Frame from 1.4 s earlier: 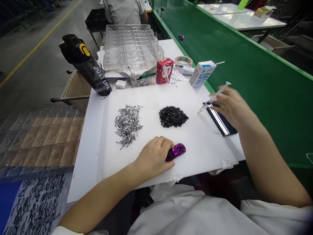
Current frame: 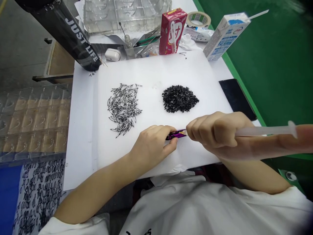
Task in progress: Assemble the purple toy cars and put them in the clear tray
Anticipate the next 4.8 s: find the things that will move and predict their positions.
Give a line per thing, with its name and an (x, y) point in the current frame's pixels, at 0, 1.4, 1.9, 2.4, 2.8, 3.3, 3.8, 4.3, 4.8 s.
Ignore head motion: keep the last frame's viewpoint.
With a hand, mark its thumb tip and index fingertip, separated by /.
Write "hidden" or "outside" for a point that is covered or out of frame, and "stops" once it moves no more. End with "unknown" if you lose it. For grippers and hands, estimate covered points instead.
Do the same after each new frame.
clear glue syringe: (240, 132) (255, 139) (245, 106) (238, 84) (233, 70) stops
tiny black plastic part: hidden hidden hidden hidden hidden (191, 115) (190, 119) (193, 114) (190, 104)

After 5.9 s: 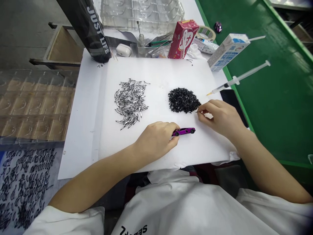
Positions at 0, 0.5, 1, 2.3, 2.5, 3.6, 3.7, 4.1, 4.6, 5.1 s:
purple toy car: (182, 131) (182, 131) (180, 132) (182, 132) (184, 138) (182, 140) (182, 140) (182, 140) (182, 140) (182, 136)
tiny black plastic part: (198, 112) (196, 116) (181, 132) hidden hidden hidden hidden hidden hidden hidden
white wiping cloth: (166, 176) (166, 176) (166, 176) (166, 176) (166, 176) (170, 184) (175, 186) (182, 179) (172, 173) (172, 173)
small black-edged window piece: hidden hidden hidden hidden hidden (193, 203) (188, 190) (201, 177) (220, 159) (190, 132)
left hand: (175, 135)/(178, 130) (175, 135)/(178, 130) (177, 135)/(178, 131) (176, 138)/(178, 131) (172, 147)/(178, 140) (173, 181)/(178, 185) (186, 192)/(186, 187) (196, 185)/(192, 182) (175, 178)/(172, 182) (178, 142)/(180, 129)
right hand: (199, 112)/(199, 114) (200, 117)/(199, 120) (186, 133)/(184, 134) (197, 118)/(193, 117) (177, 119)/(174, 120) (198, 194)/(195, 198) (194, 188)/(191, 191) (196, 180)/(191, 183) (230, 156)/(228, 157) (199, 133)/(194, 133)

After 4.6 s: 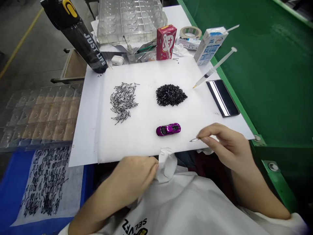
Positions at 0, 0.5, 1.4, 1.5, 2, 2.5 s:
small black-edged window piece: (194, 140) (169, 120) hidden hidden hidden hidden
left hand: (158, 161)/(157, 166) (161, 130)/(162, 118) (160, 126)/(162, 127) (160, 127)/(162, 128) (162, 128)/(165, 129) (163, 132)/(164, 127)
right hand: (203, 136)/(200, 137) (175, 119)/(174, 121) (178, 117)/(173, 116) (179, 116)/(174, 116) (178, 121)/(172, 120) (173, 131)/(164, 121)

